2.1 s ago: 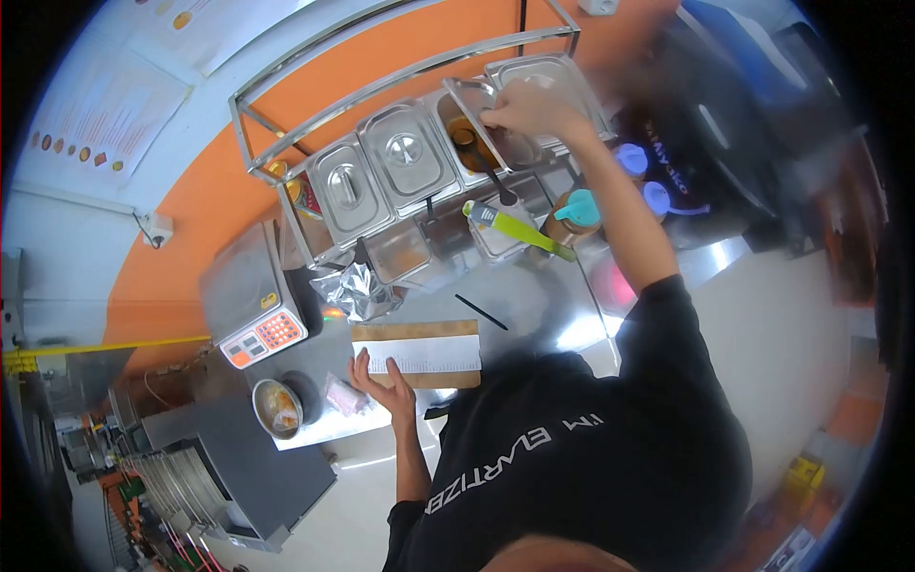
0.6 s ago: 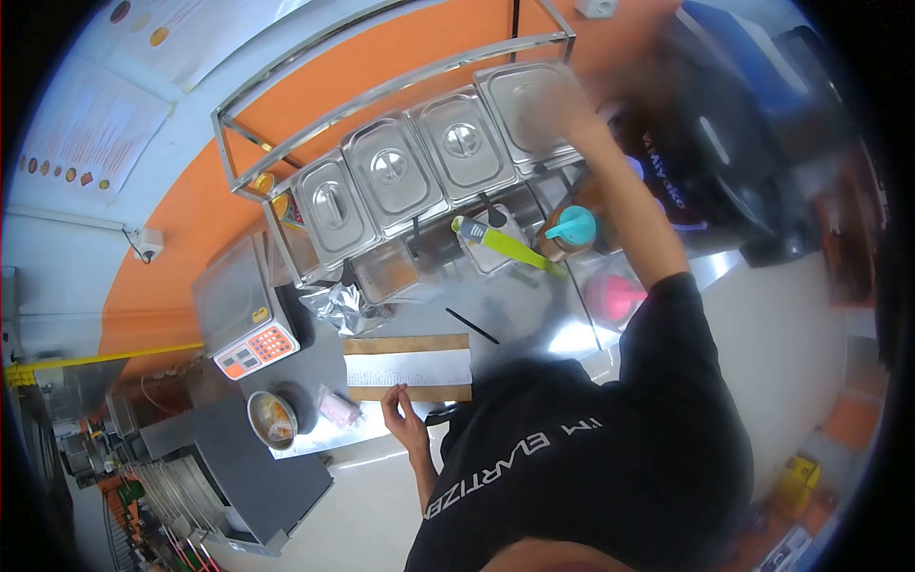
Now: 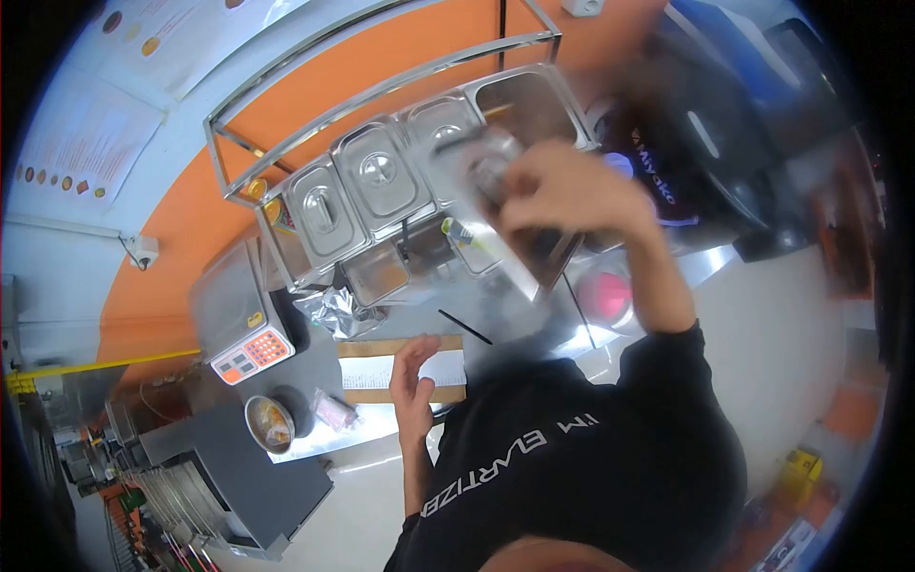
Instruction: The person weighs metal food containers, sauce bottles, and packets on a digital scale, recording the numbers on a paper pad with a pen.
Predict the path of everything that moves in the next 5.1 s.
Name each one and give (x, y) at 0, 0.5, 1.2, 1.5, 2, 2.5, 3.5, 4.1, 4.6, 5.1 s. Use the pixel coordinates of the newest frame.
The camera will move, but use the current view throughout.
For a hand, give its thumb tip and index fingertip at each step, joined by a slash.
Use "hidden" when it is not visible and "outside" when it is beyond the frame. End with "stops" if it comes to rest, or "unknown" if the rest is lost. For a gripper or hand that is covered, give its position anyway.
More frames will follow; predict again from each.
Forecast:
square steel lid: (500, 200) (445, 305) (400, 328) (390, 337) (377, 329) (379, 331) (337, 397) (279, 466) (257, 487) (246, 480)
square steel food container: (529, 112) (529, 112) (529, 112) (529, 112) (529, 116) (529, 116) (503, 128) (203, 318) (196, 320) (189, 332)
small black ladle: hidden (529, 154) (529, 154) (529, 154) (529, 154) (529, 154) hidden (222, 341) (199, 328) (183, 326)
left hand: (437, 376)/(420, 338) (430, 357)/(424, 328) (396, 377)/(388, 347) (391, 386)/(383, 357) (383, 378)/(377, 350) (384, 378)/(380, 353) (350, 427)/(346, 407) (297, 489)/(293, 476) (268, 501)/(265, 489) (258, 496)/(255, 483)
right hand: (512, 219)/(527, 208) (465, 319)/(473, 296) (473, 163)/(483, 153) (449, 154)/(458, 144) (574, 122)/(583, 108) (564, 119)/(583, 112) (558, 100)/(550, 95) (217, 304)/(232, 300) (201, 305)/(202, 285) (173, 331)/(172, 320)

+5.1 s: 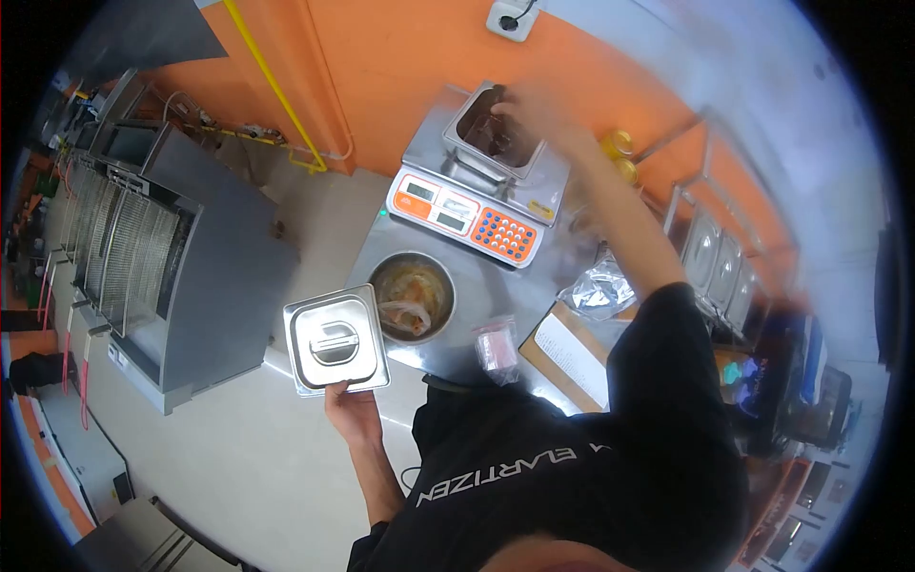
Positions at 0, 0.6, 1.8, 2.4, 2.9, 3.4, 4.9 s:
small black ladle: (496, 122) (499, 138) hidden hidden hidden hidden (545, 119)
right hand: (495, 111)/(495, 100) (518, 119)/(521, 113) (552, 115)/(553, 110) stops

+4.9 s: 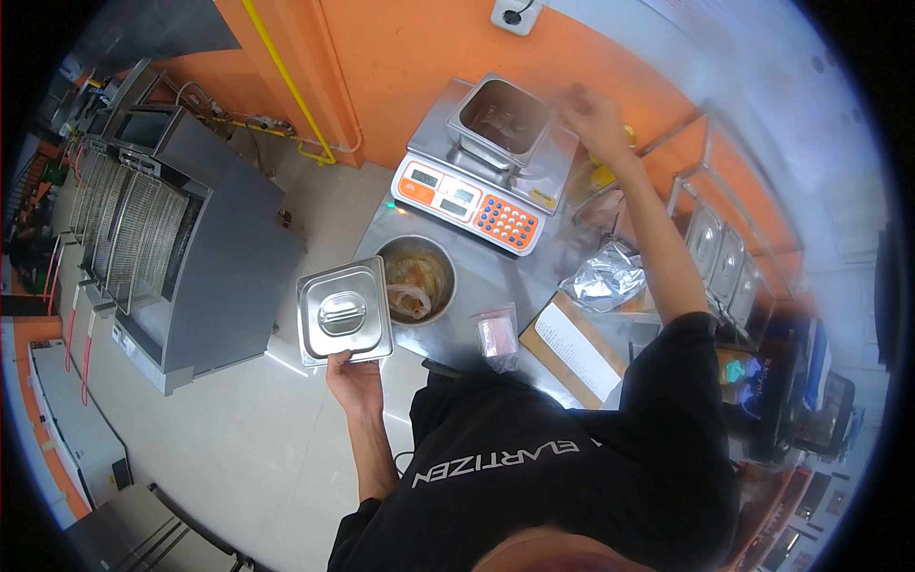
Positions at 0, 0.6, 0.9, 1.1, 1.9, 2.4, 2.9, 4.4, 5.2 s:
square steel lid: (343, 312) (344, 311) (344, 311) (344, 311) (346, 311) (346, 311) (345, 312) (354, 300) (459, 90)
left hand: (349, 352)/(341, 320) (349, 350)/(341, 322) (347, 350)/(343, 321) (349, 350)/(341, 321) (350, 350)/(342, 319) (350, 350)/(342, 320) (349, 350)/(341, 319) (353, 340)/(349, 309) (421, 96)/(429, 95)
right hand: (554, 101)/(557, 100) (555, 100)/(557, 100) (556, 102)/(558, 101) (557, 103)/(559, 100) (560, 104)/(563, 99) (558, 104)/(563, 99) (557, 104)/(564, 98) (569, 105)/(572, 109) (591, 110)/(583, 118)

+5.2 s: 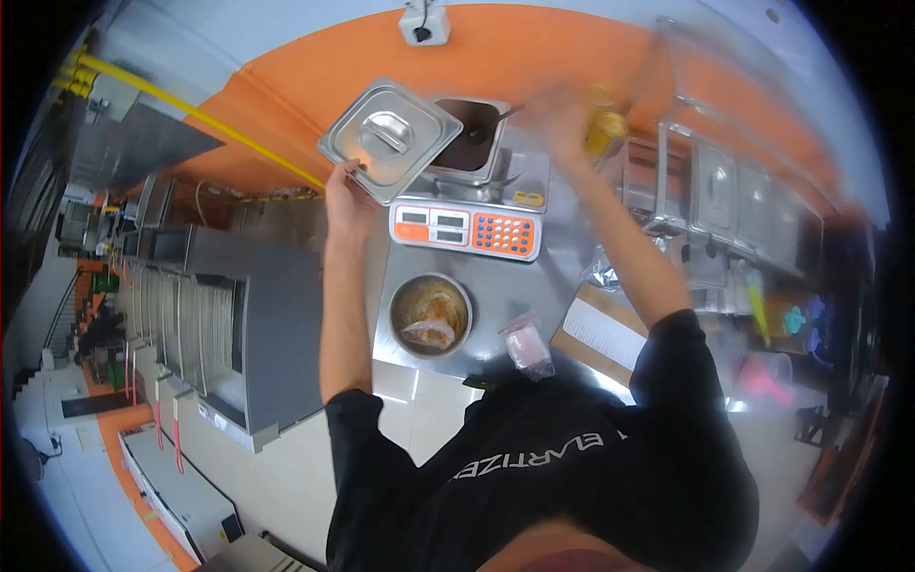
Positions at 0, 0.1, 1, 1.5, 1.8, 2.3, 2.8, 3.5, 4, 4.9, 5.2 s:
square steel lid: (389, 139) (402, 128) (442, 136) (444, 128) (451, 130) (458, 128) (656, 170) (834, 248) (814, 241) stops
square steel food container: (466, 140) (466, 140) (466, 140) (466, 140) (466, 140) (456, 144) (654, 189) (829, 253) (810, 246) (802, 246) (805, 239)
small black ladle: (497, 119) (499, 118) (502, 135) (483, 175) (440, 176) (428, 178) hidden hidden hidden hidden hidden
left hand: (356, 161)/(366, 155) (362, 140)/(370, 140) (417, 127)/(412, 134) (413, 119)/(417, 134) (425, 126)/(422, 135) (425, 126)/(428, 116) (629, 172)/(602, 134) (826, 251)/(819, 225) (824, 264)/(799, 218) (801, 286)/(795, 258) (784, 367)/(792, 348)
right hand: (527, 95)/(527, 104) (523, 96)/(523, 106) (483, 140)/(504, 136) (479, 192)/(484, 177) (464, 200)/(455, 181) (490, 146)/(491, 140) (711, 211)/(700, 191) (846, 272)/(844, 258) (823, 265)/(822, 260) (819, 257)/(822, 249) (816, 253)/(820, 247)

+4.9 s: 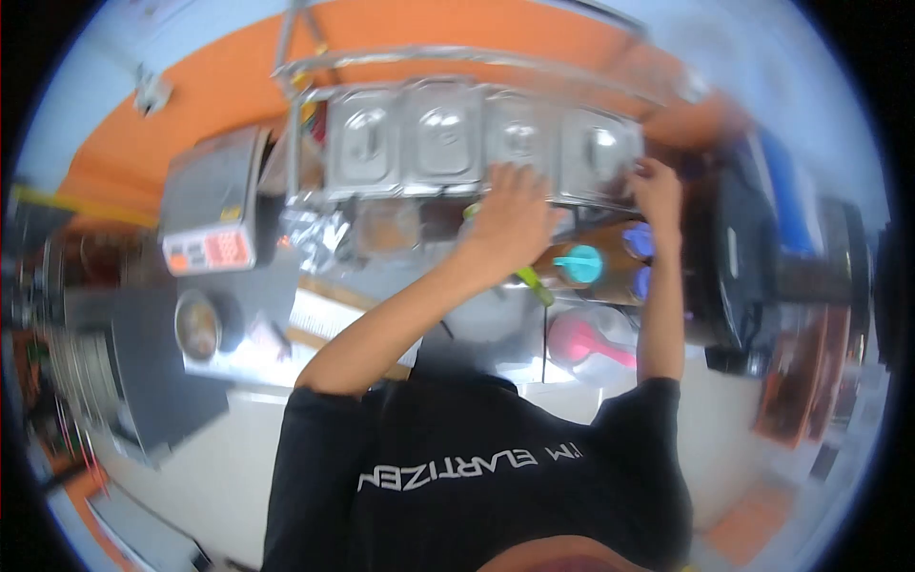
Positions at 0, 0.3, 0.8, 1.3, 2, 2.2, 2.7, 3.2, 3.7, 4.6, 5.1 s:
black pen: (446, 329) (446, 329) (446, 329) (424, 304) (394, 344) (395, 343) (394, 343) (395, 344) (430, 322) (450, 315) (450, 315)
sauce bottle with teal cap: (568, 267) (568, 267) (568, 267) (568, 267) (568, 267) (568, 267) (568, 267) (568, 267) (568, 267) (552, 267) (642, 292)
left hand: (558, 217)/(543, 180) (505, 344)/(513, 314) (325, 354)/(311, 339) (341, 342)/(318, 323) stops
right hand: (630, 171)/(640, 161) (629, 170)/(641, 160) (437, 348)/(451, 330) (423, 335)/(424, 331) (371, 346)/(369, 342) (371, 347)/(369, 342) (369, 344)/(368, 342) (370, 342)/(369, 342) (393, 319)/(396, 322) (551, 273)/(597, 261) (606, 328)/(674, 291)

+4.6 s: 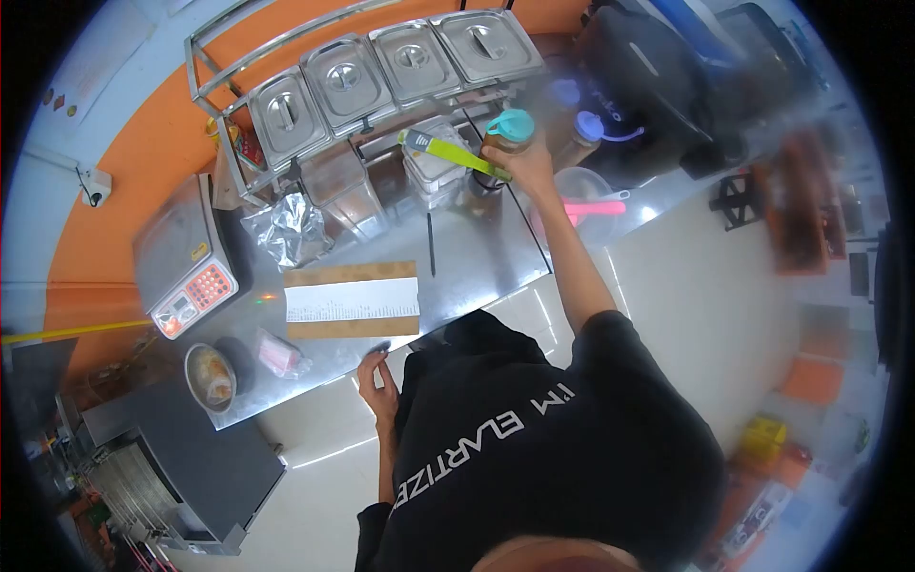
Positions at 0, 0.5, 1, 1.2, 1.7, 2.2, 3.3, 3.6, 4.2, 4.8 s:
black pen: (430, 243) (430, 243) (430, 243) (430, 243) (430, 243) (430, 243) (444, 246) (468, 277) (424, 288) (404, 271)
sauce bottle with teal cap: (499, 154) (563, 93) (138, 234) (139, 237) (150, 247) (150, 247) (150, 247) hidden hidden hidden
left hand: (379, 361)/(381, 355) (374, 399)/(370, 392) (359, 426)/(375, 436) (352, 446)/(367, 445) (348, 442)/(356, 442) (300, 415)/(303, 418) (327, 406)/(330, 402) (353, 349)/(336, 344) (355, 324)/(322, 316) (351, 324)/(325, 318)
right hand: (494, 147)/(531, 124) (540, 113)/(577, 58) (109, 273)/(106, 227) (114, 260)/(112, 227) (108, 274)/(107, 221) (327, 283)/(337, 288) (448, 272)/(452, 260) (451, 300)/(455, 295) (402, 308)/(397, 300) (386, 293)/(377, 291)

